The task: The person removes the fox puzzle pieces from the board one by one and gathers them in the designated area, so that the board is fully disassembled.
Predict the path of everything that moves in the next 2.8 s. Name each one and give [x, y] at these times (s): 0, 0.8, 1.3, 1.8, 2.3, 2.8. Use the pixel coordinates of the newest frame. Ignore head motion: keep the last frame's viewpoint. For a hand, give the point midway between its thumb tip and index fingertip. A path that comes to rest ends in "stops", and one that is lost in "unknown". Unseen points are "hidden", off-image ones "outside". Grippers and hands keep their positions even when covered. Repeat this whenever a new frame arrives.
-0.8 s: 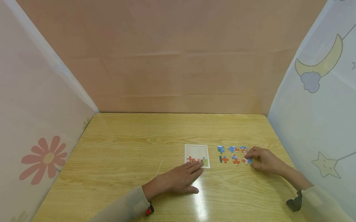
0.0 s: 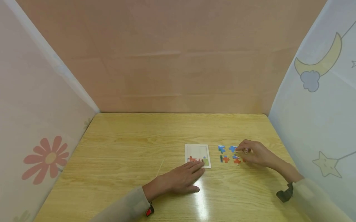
right hand: [243, 156] [218, 148] [205, 148] [197, 152] [196, 156] [195, 159]

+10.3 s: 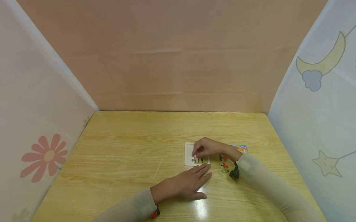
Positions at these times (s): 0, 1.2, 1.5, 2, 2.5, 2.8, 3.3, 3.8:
fox legs puzzle piece: [197, 160] [197, 160] [198, 159] [197, 158] [201, 156] [206, 157] [216, 159] [227, 164]
right hand: [197, 158] [198, 160] [199, 160] [199, 159] [204, 156] [208, 157] [219, 159] [229, 163]

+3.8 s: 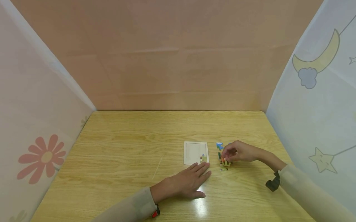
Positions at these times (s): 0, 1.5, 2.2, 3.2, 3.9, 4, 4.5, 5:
fox legs puzzle piece: [226, 162] [236, 166] stops
right hand: [229, 162] [239, 165] [239, 165] [220, 156] [210, 153] [210, 154] [208, 156] [207, 157]

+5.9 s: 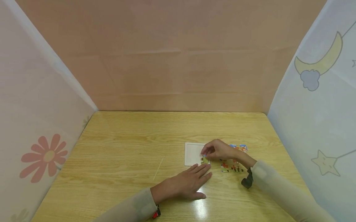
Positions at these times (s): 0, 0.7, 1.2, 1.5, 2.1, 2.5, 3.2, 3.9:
green corner puzzle piece: [205, 159] [209, 156] [219, 156] [228, 159] [242, 164] [248, 167] stops
right hand: [207, 158] [212, 154] [224, 154] [232, 157] [247, 163] [253, 166] stops

